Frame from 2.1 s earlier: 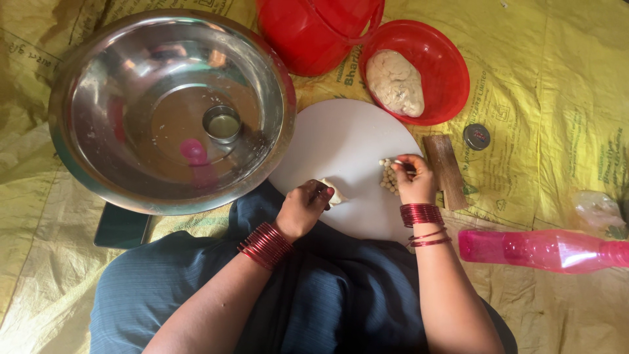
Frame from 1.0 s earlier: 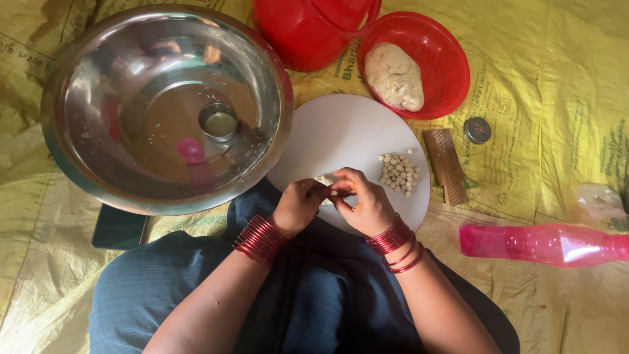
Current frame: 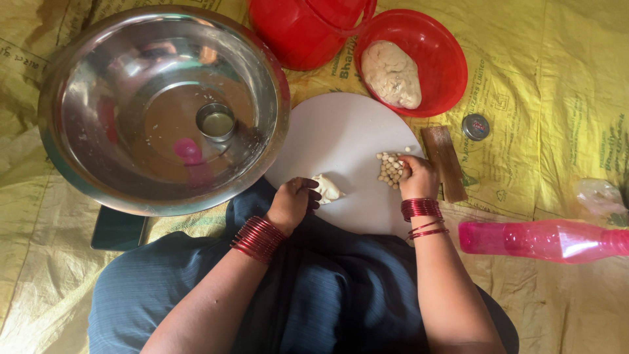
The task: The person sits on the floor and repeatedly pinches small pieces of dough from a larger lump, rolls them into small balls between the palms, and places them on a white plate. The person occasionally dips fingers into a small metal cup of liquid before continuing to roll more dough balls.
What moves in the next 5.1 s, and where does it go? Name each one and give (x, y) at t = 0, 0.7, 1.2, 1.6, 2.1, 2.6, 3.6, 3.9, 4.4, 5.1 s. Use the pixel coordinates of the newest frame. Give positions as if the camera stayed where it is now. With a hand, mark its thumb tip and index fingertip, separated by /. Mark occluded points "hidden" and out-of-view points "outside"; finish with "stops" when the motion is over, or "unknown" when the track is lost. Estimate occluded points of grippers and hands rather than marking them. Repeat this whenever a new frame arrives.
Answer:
small dough lump: (327, 188) (320, 186) (325, 187) (309, 158) (318, 150) stops
tiny dough ball: hidden hidden hidden (345, 219) (339, 179) (326, 182) (332, 182) (334, 185) (330, 188) (339, 198)
left hand: (308, 186)/(317, 186) (316, 201)/(321, 186) (315, 193)/(318, 178) (314, 184)/(311, 165) (323, 182)/(327, 172) (324, 190)/(317, 177) (331, 190)/(333, 176) (331, 194)/(337, 185) (326, 195)/(333, 188) (330, 199)/(335, 203)
right hand: (406, 164)/(401, 157) (333, 197)/(336, 188) (335, 198)/(331, 197) (354, 220)/(349, 222) (346, 178)/(341, 177) (343, 183)/(332, 184) (343, 189)/(342, 182) (341, 191)/(343, 185) (333, 194)/(339, 190) (337, 203)/(343, 180)

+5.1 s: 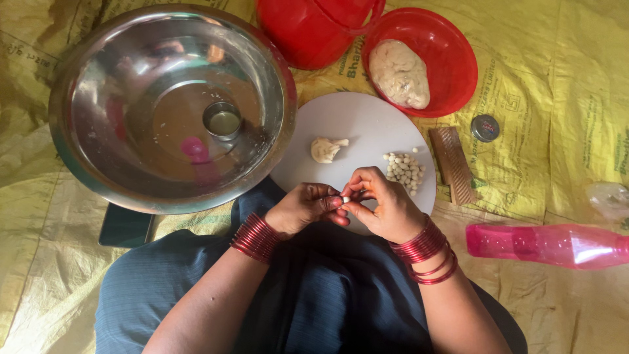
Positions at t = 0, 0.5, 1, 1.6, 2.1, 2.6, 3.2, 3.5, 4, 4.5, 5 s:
tiny dough ball: (346, 200) (381, 164) (415, 164) hidden hidden hidden hidden hidden hidden hidden hidden
tiny dough ball: hidden hidden (338, 188) (332, 189) (334, 183) (341, 195) (341, 195) (339, 193) (367, 168) (409, 170) hidden
left hand: (337, 200)/(342, 205) (335, 192)/(337, 196) (332, 191)/(338, 186) (333, 195)/(329, 188) (334, 191)/(335, 182) (333, 201)/(342, 196) (341, 200)/(343, 201) (333, 191)/(342, 194) (326, 189)/(335, 191) (318, 185)/(325, 185) (317, 176)/(325, 175)
right hand: (344, 204)/(350, 182) (385, 169)/(387, 160) (414, 164)/(416, 160) (341, 192)/(335, 186) (345, 188)/(341, 183) (342, 198)/(344, 180) (347, 199)/(342, 188) (341, 198)/(332, 183) (367, 174)/(363, 165) (408, 173)/(410, 165) (344, 157)/(342, 142)

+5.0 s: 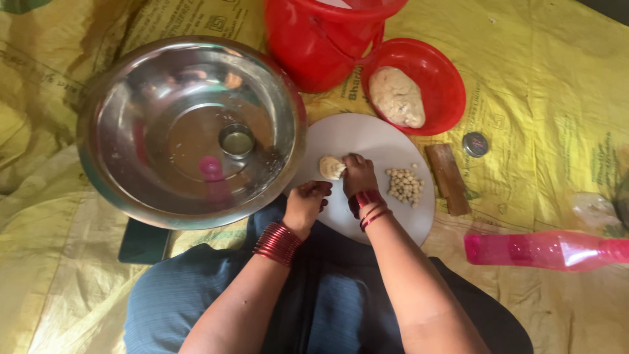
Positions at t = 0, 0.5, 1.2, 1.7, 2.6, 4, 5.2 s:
small dough lump: (331, 167) (323, 173) (309, 182) stops
left hand: (323, 189)/(331, 187) (328, 189)/(334, 198) (356, 212)/(357, 206) (348, 202)/(346, 197) (349, 203)/(357, 198) (354, 208)/(358, 195) (349, 211)/(353, 218)
right hand: (346, 170)/(344, 157) (331, 201)/(330, 199) (366, 205)/(366, 199) (364, 205)/(362, 195) (363, 205)/(359, 202) (366, 208)/(361, 203) (361, 219)/(368, 203)

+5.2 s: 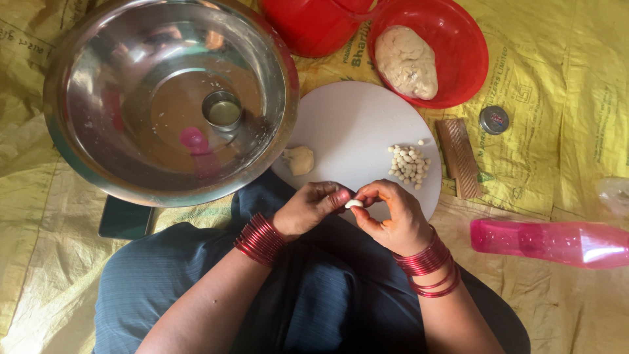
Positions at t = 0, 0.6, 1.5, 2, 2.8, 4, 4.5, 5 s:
left hand: (343, 196)/(348, 204) (351, 197)/(351, 206) (347, 194)/(348, 201) (341, 186)/(345, 189) (333, 183)/(335, 177) (337, 186)/(335, 178) (336, 186)/(337, 183) (335, 182)/(340, 179)
right hand: (354, 208)/(363, 192) (353, 206)/(364, 182) (350, 203)/(364, 175) (362, 191)/(359, 177) (444, 155)/(447, 154) (344, 186)/(344, 181) (347, 184)/(354, 176) (346, 184)/(352, 169)

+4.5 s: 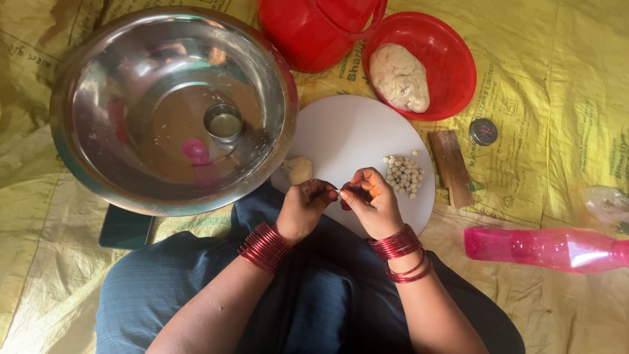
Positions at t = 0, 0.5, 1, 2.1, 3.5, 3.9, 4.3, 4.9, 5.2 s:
tiny dough ball: (338, 192) (342, 188) (342, 188) (341, 195) (342, 195) (340, 194) (340, 194) (433, 168) (416, 171)
left hand: (334, 195)/(334, 192) (333, 191)/(337, 188) (338, 194)/(343, 183) (334, 199)/(340, 198) (330, 185)/(344, 194) (331, 187)/(341, 194) (333, 191)/(335, 193) (322, 199)/(316, 180) (320, 200)/(312, 177)
right hand: (344, 193)/(350, 184) (343, 193)/(349, 178) (350, 194)/(350, 183) (346, 203)/(349, 180) (341, 198)/(357, 164) (335, 201)/(359, 160) (334, 201)/(348, 165) (435, 168)/(440, 162) (420, 173)/(419, 169)

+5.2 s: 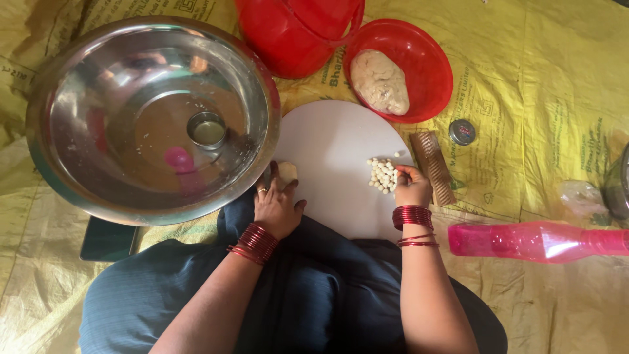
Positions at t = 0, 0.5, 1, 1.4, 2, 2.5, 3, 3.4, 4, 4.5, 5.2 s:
small dough lump: (286, 173) (297, 181) (311, 200) (315, 194) (307, 177) stops
tiny dough ball: hidden hidden hidden hidden (329, 182) (323, 188) (319, 190) (318, 185) (323, 195) (329, 198) hidden
left hand: (304, 205)/(296, 182) (306, 207)/(300, 191) (316, 213)/(312, 194) (322, 203)/(320, 191) (317, 192)/(320, 178) (318, 194)/(319, 185) (315, 192)/(319, 181) (315, 191)/(316, 185) (316, 197)/(325, 197) (319, 201)/(324, 202) (306, 196)/(307, 190)
right hand: (401, 175)/(399, 170) (386, 169)/(383, 161) (322, 196)/(323, 190) (335, 184)/(333, 181) (336, 187)/(334, 179) (333, 189)/(333, 182) (328, 188)/(321, 184) (329, 194)/(326, 185) (326, 206)/(330, 177) (327, 206)/(332, 170) (423, 152)/(426, 147)

